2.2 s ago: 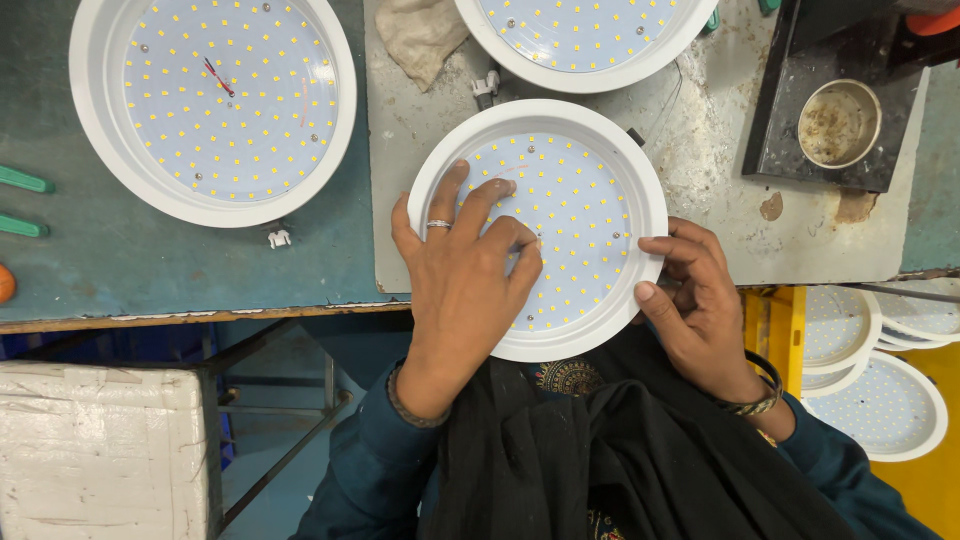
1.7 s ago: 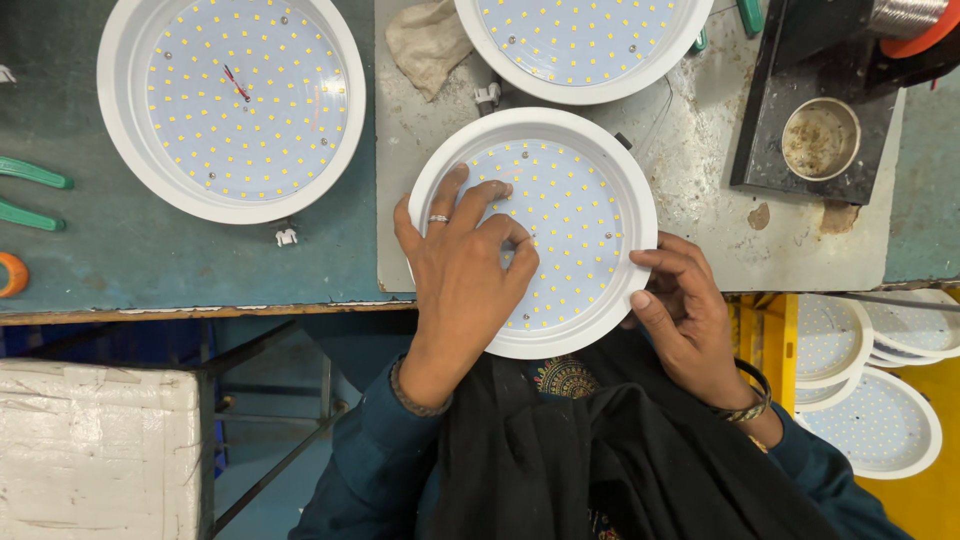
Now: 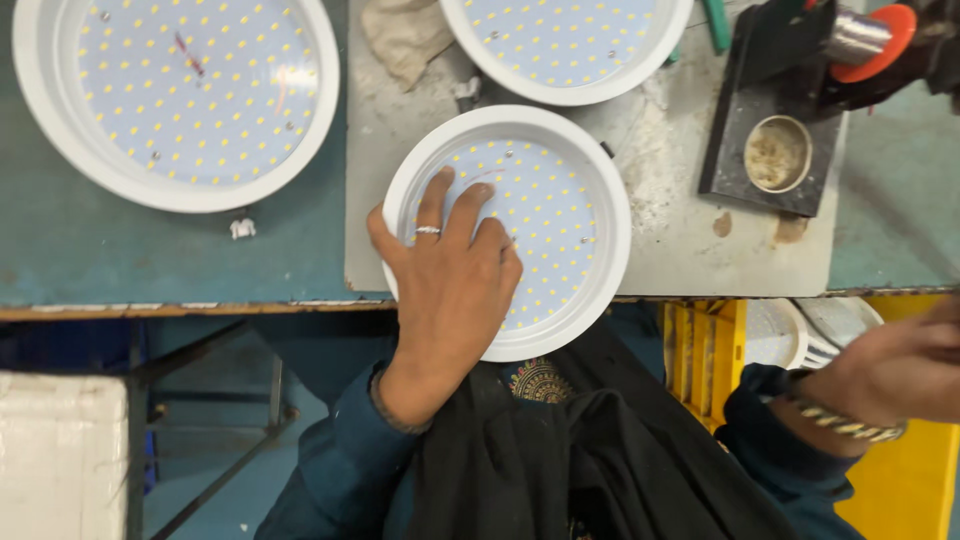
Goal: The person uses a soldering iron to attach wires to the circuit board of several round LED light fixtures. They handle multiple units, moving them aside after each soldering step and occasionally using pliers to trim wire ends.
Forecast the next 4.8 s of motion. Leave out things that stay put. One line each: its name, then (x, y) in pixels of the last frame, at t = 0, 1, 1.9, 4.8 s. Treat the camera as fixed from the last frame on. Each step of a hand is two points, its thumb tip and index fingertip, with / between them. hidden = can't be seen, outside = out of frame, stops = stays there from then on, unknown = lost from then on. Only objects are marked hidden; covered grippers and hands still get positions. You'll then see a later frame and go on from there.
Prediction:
round white LED light fixture: (566, 30) (566, 30) (566, 30) (499, 32)
blue-handled soldering iron: hidden (687, 297) (695, 295) (834, 244)
left hand: (501, 243)/(491, 244) (494, 240)/(490, 243) (496, 238)/(488, 243) outside
right hand: (958, 326)/(945, 315) (680, 289)/(674, 276) (694, 294)/(683, 270) (811, 309)/(848, 249)

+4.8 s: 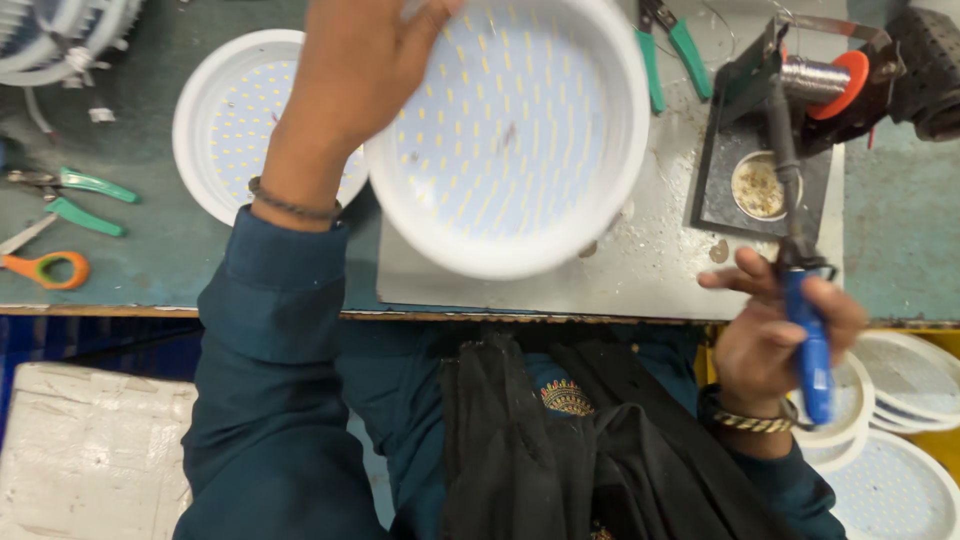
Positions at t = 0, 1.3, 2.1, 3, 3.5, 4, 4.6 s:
round white LED light fixture: (507, 129) (556, 272) stops
blue-handled soldering iron: (797, 278) (659, 242) (659, 241) (663, 240) (738, 312) (702, 331) (684, 337)
left hand: (464, 31)/(455, 17) (548, 267)/(540, 266) (554, 283)/(545, 281) (547, 278)/(538, 281) (540, 277)/(532, 283) stops
right hand: (781, 335)/(814, 283) (638, 303)/(644, 262) (636, 301)/(647, 259) (637, 302)/(650, 258) (760, 341)/(773, 296) (712, 325)/(705, 316) (680, 327)/(685, 318)

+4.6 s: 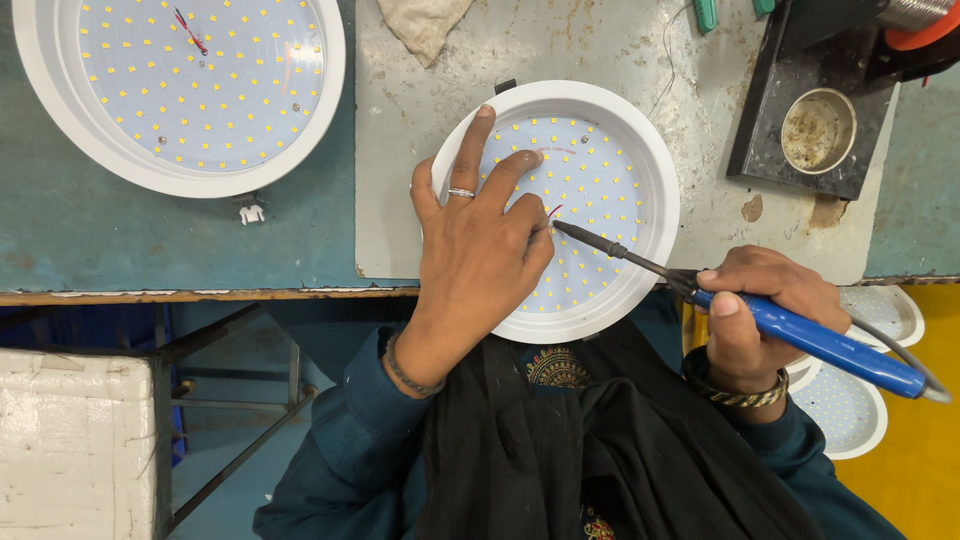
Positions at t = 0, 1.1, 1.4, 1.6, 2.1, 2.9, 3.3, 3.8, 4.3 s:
round white LED light fixture: (555, 212) (555, 210) (551, 211) (539, 218) (506, 222) (539, 198) (563, 184) (560, 188) (556, 198)
blue-handled soldering iron: (723, 300) (734, 289) (774, 281) (808, 270) (783, 233) (706, 169) (735, 191) (749, 158) (715, 187)
left hand: (539, 225)/(526, 235) (539, 222)/(527, 231) (530, 228)/(530, 223) (454, 256)/(392, 205) (524, 138)/(527, 86) (503, 224)/(505, 220) (548, 225)/(555, 220) (567, 215)/(558, 205) (559, 216)/(543, 223)
right hand: (725, 292)/(721, 274) (750, 288)/(734, 271) (805, 278)/(783, 262) (856, 275)/(825, 251) (784, 294)/(807, 213) (646, 251)/(689, 192) (654, 262)/(721, 215) (655, 235)/(733, 181) (658, 253)/(695, 222)

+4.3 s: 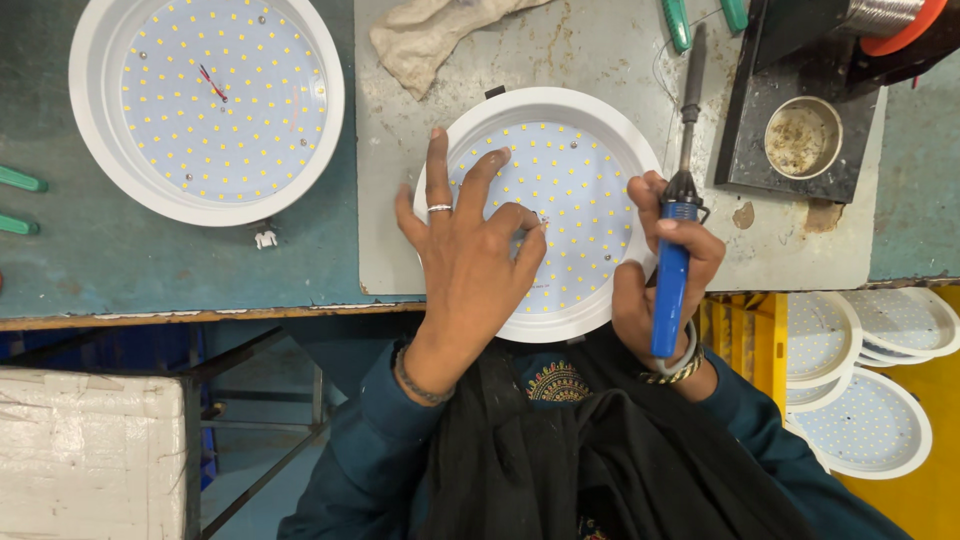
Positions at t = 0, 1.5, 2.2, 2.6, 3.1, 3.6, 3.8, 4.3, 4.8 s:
round white LED light fixture: (540, 214) (541, 219) (542, 220) (535, 214) outside hidden hidden hidden hidden
round white LED light fixture: (207, 94) (207, 94) (207, 94) (207, 94) (207, 94) (207, 94) (207, 94) (420, 162) (518, 271)
blue-handled soldering iron: (679, 198) (716, 286) (733, 293) (742, 284) (901, 225) (849, 262) (837, 258) (702, 245) (673, 205)
left hand: (538, 230)/(524, 237) (525, 239)/(517, 244) (526, 239)/(516, 245) (509, 226)/(500, 206) (290, 18)/outside (148, 34)/(107, 10) (103, 35)/(62, 11) (327, 204)/(247, 142) (461, 216)/(476, 146)
right hand: (636, 262)/(660, 230) (726, 279)/(708, 265) (738, 285)/(719, 269) (761, 278)/(743, 262) outside/(922, 236) (910, 304)/(886, 264) (892, 291)/(872, 249) (654, 318)/(699, 257) (612, 279)/(663, 222)

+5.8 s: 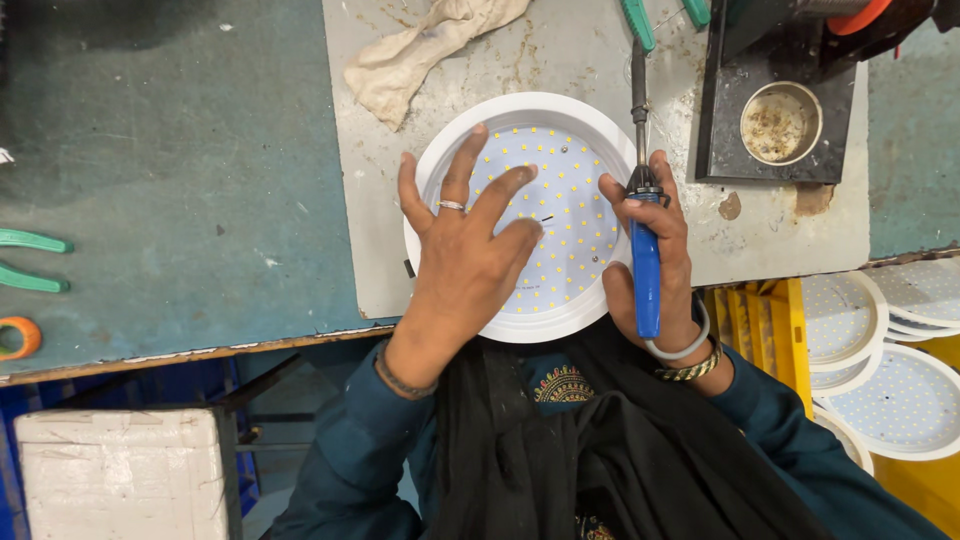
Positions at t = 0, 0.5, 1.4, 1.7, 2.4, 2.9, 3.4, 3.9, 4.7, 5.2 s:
round white LED light fixture: (528, 218) (525, 220) (521, 220) (519, 223) (514, 225) (529, 229) (436, 202) (445, 199) (508, 242) (507, 241)
blue-handled soldering iron: (643, 191) (640, 189) (638, 195) (638, 195) (714, 248) (870, 284) (809, 288) (832, 295) (730, 272) (718, 270)
left hand: (536, 238)/(529, 243) (526, 247)/(525, 229) (540, 245)/(533, 243) (530, 242)/(519, 242) (519, 246)/(505, 249) (525, 252)/(512, 251) (446, 227)/(429, 241) (457, 228)/(443, 235) (518, 257)/(509, 258) (516, 256)/(508, 256)
right hand: (614, 255)/(625, 209) (613, 256)/(624, 209) (618, 260)/(621, 211) (616, 260)/(621, 213) (717, 299)/(742, 237) (884, 282)/(864, 264) (798, 280)/(782, 275) (848, 286)/(828, 275) (729, 261)/(717, 255) (714, 260)/(704, 253)

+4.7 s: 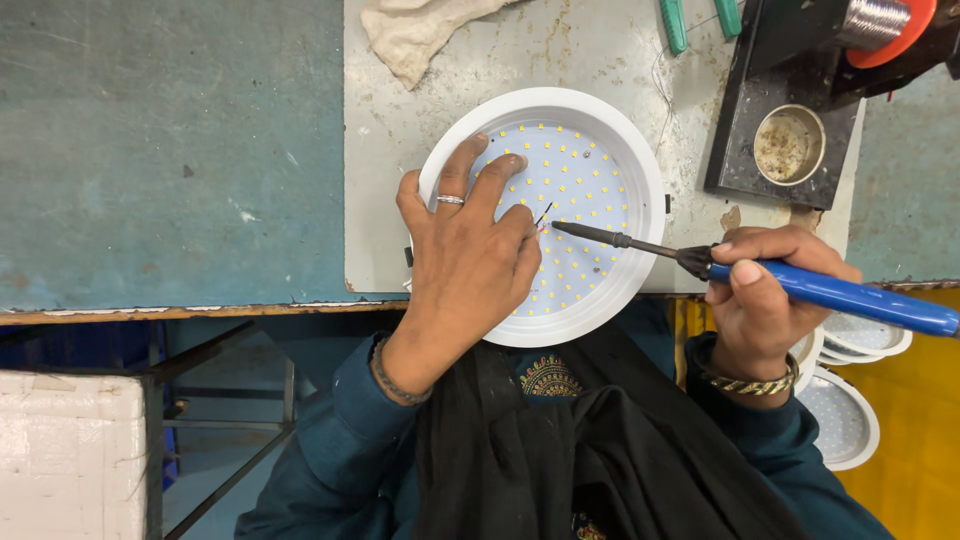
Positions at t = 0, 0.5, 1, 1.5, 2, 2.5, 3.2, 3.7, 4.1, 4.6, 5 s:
round white LED light fixture: (538, 218) (538, 218) (536, 217) (538, 218) (536, 218) (537, 219) (531, 218) (531, 239) (491, 242) (500, 239) (505, 239)
blue-handled soldering iron: (742, 274) (731, 272) (743, 273) (726, 281) (745, 288) (727, 287) (763, 275) (816, 257) (661, 164) (632, 171) (634, 175)
left hand: (528, 236)/(516, 237) (525, 235)/(515, 234) (526, 236)/(515, 236) (526, 232)/(514, 233) (527, 233)/(514, 232) (525, 232)/(515, 232) (517, 242)/(523, 220) (479, 326)/(454, 304) (528, 131)/(546, 75) (480, 268)/(488, 267) (494, 276)/(499, 275)
right hand: (747, 263)/(728, 256) (733, 261)/(715, 254) (753, 264)/(733, 259) (726, 271)/(712, 265) (754, 280)/(736, 268) (727, 280)/(715, 265) (799, 272)/(770, 260) (876, 276)/(836, 240) (612, 247)/(653, 188) (607, 241)/(619, 175) (608, 242)/(618, 180)

